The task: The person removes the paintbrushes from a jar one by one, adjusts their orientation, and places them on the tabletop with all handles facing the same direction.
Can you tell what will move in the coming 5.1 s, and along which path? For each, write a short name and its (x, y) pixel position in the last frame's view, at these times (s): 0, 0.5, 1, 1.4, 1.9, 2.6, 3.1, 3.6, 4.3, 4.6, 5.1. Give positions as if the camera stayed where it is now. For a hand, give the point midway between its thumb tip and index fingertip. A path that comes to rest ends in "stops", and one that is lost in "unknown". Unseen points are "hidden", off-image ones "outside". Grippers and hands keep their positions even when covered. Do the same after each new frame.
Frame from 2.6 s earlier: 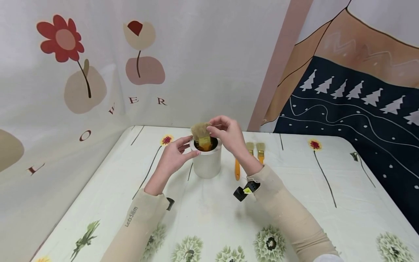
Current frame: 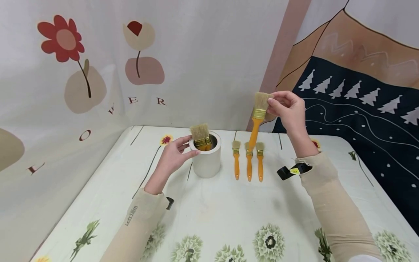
wide orange-handled paintbrush: (257, 122) (269, 128) (273, 136) (275, 146) (274, 152) (272, 155) stops
right hand: (264, 97) (275, 107) (278, 119) (277, 128) (276, 137) (273, 142) (272, 143) (273, 140) (267, 139) (262, 139) (252, 138)

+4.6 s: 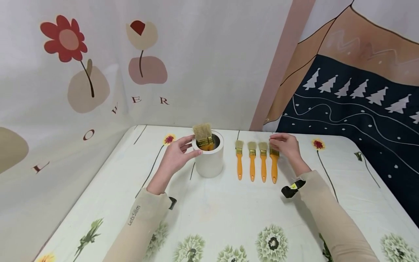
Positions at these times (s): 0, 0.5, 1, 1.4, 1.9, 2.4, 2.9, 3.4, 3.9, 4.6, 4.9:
wide orange-handled paintbrush: (207, 140) (207, 140) (207, 140) (207, 140) (207, 140) (205, 142) (206, 142) (207, 141) (218, 129) (257, 120) (269, 125)
right hand: (265, 139) (256, 138) (242, 134) (230, 131) (212, 129) (197, 129) (199, 132) (205, 125) (222, 106) (266, 93) (277, 99)

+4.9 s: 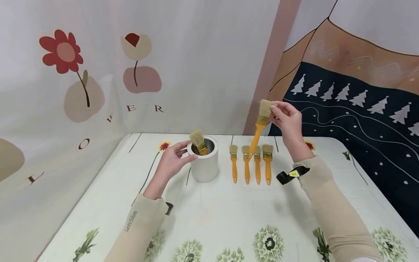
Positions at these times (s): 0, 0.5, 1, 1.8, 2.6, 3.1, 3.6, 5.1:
wide orange-handled paintbrush: (260, 128) (271, 136) (276, 144) (279, 156) (276, 159) (275, 159) (272, 156) (272, 156)
right hand: (267, 104) (277, 113) (281, 122) (283, 137) (279, 145) (278, 145) (280, 142) (254, 132)

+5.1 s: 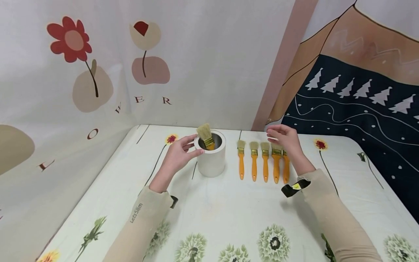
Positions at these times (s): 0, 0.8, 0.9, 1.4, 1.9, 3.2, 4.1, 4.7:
wide orange-handled paintbrush: (208, 141) (208, 141) (208, 141) (208, 141) (202, 142) (216, 125) (286, 124) (301, 151)
right hand: (264, 129) (231, 126) (227, 126) (201, 126) (197, 138) (219, 109) (293, 107) (303, 133)

